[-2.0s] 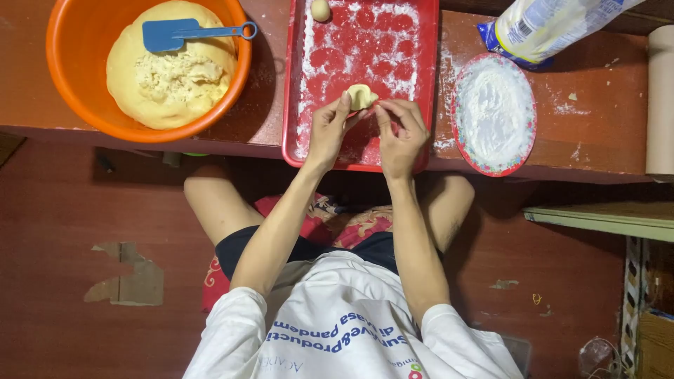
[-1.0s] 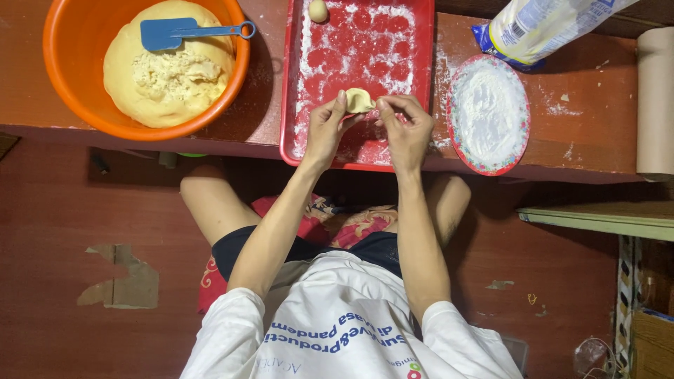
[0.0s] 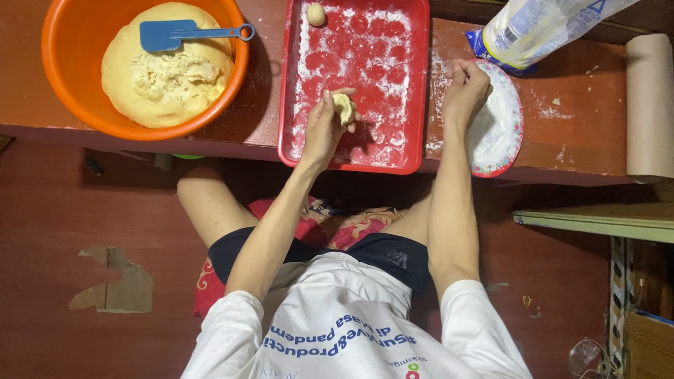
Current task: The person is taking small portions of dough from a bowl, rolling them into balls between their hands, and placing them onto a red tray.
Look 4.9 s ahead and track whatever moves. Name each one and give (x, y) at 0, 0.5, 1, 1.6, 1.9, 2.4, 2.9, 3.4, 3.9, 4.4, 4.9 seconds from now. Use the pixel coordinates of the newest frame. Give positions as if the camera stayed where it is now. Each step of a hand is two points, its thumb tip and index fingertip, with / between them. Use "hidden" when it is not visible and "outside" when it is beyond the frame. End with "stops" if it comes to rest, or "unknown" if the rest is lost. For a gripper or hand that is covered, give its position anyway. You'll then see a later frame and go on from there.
small piece of yellow dough: (343, 107) (339, 108) (341, 108) (334, 118) (333, 114) (337, 113) (381, 107) (364, 108) (365, 110) (379, 108) (379, 111)
left hand: (327, 93)/(356, 91) (325, 96)/(341, 98) (332, 98)/(344, 104) (323, 90)/(332, 106) (311, 89)/(346, 87) (315, 88)/(342, 117) (346, 95)/(364, 98) (336, 89)/(364, 87) (365, 108)/(362, 76) (335, 91)/(364, 88) (336, 92)/(364, 91)
right hand: (459, 68)/(451, 63) (359, 105)/(352, 101) (350, 109)/(349, 107) (447, 91)/(439, 89) (434, 91)/(431, 96) (384, 111)/(374, 98) (380, 100)/(375, 93) (377, 105)/(367, 104) (372, 104)/(357, 101) (403, 89)/(376, 103) (399, 93)/(373, 106)

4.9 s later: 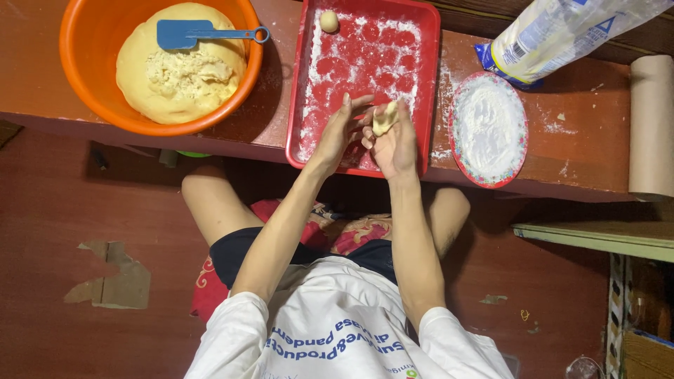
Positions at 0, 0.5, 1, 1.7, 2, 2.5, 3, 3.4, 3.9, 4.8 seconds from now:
small piece of yellow dough: (385, 118) (387, 123) (384, 115) (385, 120) (376, 107) (369, 113) (376, 116) (360, 119) (345, 107) (361, 114)
left hand: (345, 97)/(372, 98) (346, 97)/(372, 99) (350, 95)/(372, 95) (354, 102)/(368, 98) (356, 111)/(366, 103) (372, 115)/(371, 95) (388, 143)/(380, 98) (363, 120)/(368, 110) (334, 101)/(353, 112) (367, 117)/(363, 99)
right hand: (406, 101)/(380, 113) (379, 114)/(376, 104) (386, 113)/(387, 96) (387, 112)/(380, 110) (402, 103)/(383, 90) (367, 119)/(372, 100) (384, 115)/(384, 107) (380, 115)/(365, 117) (365, 123)/(370, 119) (381, 123)/(365, 97)

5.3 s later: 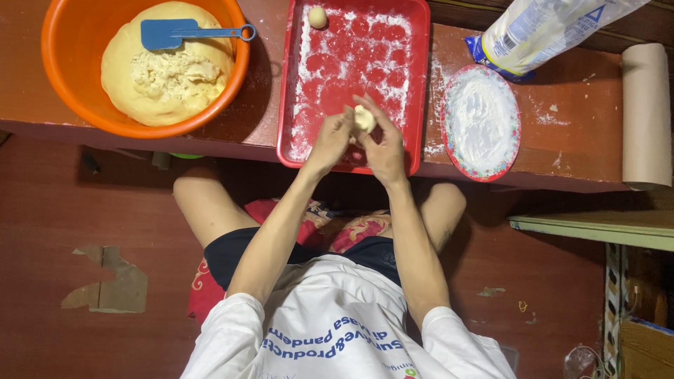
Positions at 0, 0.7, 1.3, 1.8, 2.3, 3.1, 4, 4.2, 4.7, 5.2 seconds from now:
small piece of yellow dough: (364, 119) (390, 126) (403, 137) (385, 139) hidden hidden (341, 106) (341, 106) (346, 104) (351, 102)
left hand: (350, 105)/(369, 130) (350, 101)/(364, 106) (355, 103)/(367, 109) (361, 104)/(361, 93) (366, 90)/(366, 57) (355, 126)/(357, 84) (460, 139)/(470, 120) (459, 143)/(467, 116) (351, 124)/(352, 105) (351, 112)/(350, 103)
right hand: (349, 129)/(358, 99) (388, 117)/(395, 97) (408, 112)/(410, 92) (382, 128)/(394, 98) (388, 119)/(386, 87) (471, 96)/(462, 95) (486, 131)/(490, 116) (518, 117)/(509, 99) (411, 80)/(383, 82) (355, 108)/(356, 86)

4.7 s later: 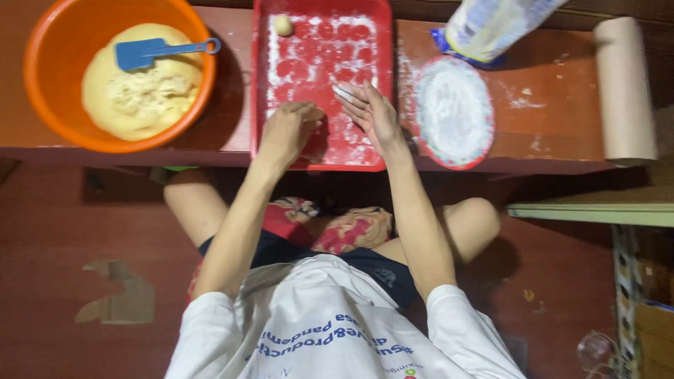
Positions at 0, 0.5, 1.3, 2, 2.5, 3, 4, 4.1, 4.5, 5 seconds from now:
small piece of yellow dough: (314, 109) (318, 107) (331, 106) (363, 111) (346, 122) (339, 110) (328, 101) (327, 106) (326, 108) (359, 105)
left hand: (319, 127)/(318, 109) (317, 116)/(315, 108) (317, 122)/(326, 95) (318, 109)/(326, 102) (312, 104)/(319, 97) (322, 111)/(316, 80) (310, 104)/(319, 86) (310, 102)/(317, 87) (321, 112)/(320, 97) (324, 109)/(330, 90)
right hand: (368, 81)/(345, 85) (320, 112)/(319, 91) (338, 102)/(328, 88) (373, 88)/(366, 120) (345, 96)/(336, 91) (338, 96)/(332, 93) (318, 110)/(323, 87) (325, 102)/(328, 92) (344, 94)/(325, 86) (363, 95)/(354, 92)

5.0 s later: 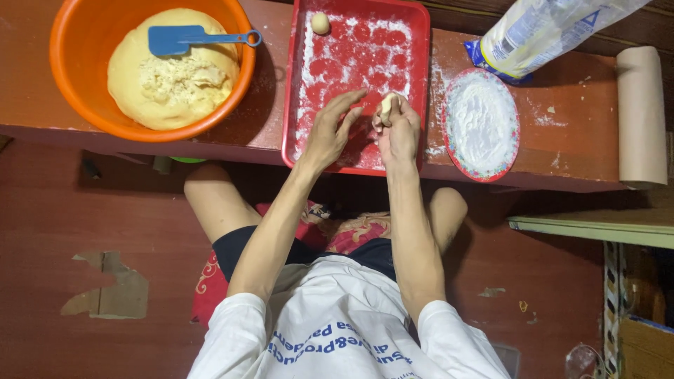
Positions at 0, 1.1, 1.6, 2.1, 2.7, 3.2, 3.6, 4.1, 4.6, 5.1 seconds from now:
small piece of yellow dough: (389, 107) (357, 125) (358, 123) (366, 121) (358, 113) (361, 109) (367, 98) (344, 99) (350, 102) (364, 108)
left hand: (360, 110)/(367, 91) (354, 109)/(359, 107) (357, 115)/(355, 108) (364, 125)/(366, 114) (365, 119)/(360, 103) (340, 74)/(355, 62) (352, 77)/(360, 60) (327, 56)/(333, 47) (345, 67)/(343, 43) (346, 82)/(368, 65)
right hand: (396, 98)/(387, 94) (349, 137)/(365, 97) (364, 116)/(363, 108) (364, 125)/(366, 112) (369, 116)/(368, 108) (365, 104)/(356, 81) (392, 83)/(387, 55) (373, 97)/(369, 70) (376, 88)/(371, 64) (393, 78)/(391, 49)

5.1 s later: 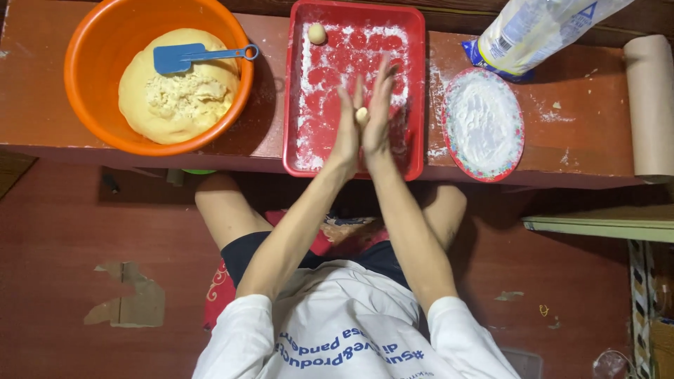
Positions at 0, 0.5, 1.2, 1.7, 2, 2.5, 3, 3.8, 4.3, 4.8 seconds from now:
small piece of yellow dough: (362, 116) (354, 110) (354, 106) (355, 111) (352, 109) (353, 127) (363, 126) (357, 118) (362, 120) (356, 120)
left hand: (343, 92)/(365, 74) (362, 110)/(363, 92) (361, 90)/(359, 84) (351, 90)/(356, 91) (361, 99)/(353, 83) (366, 101)/(361, 91) (362, 111)/(345, 67) (359, 104)/(354, 97) (362, 108)/(359, 99) (365, 109)/(356, 95)
right hand: (390, 86)/(388, 57) (385, 93)/(380, 76) (353, 133)/(365, 101) (353, 124)/(351, 112) (352, 125)/(355, 108) (351, 124)/(350, 122) (365, 125)/(360, 117) (357, 129)/(371, 106) (361, 124)/(364, 115) (353, 126)/(348, 120)

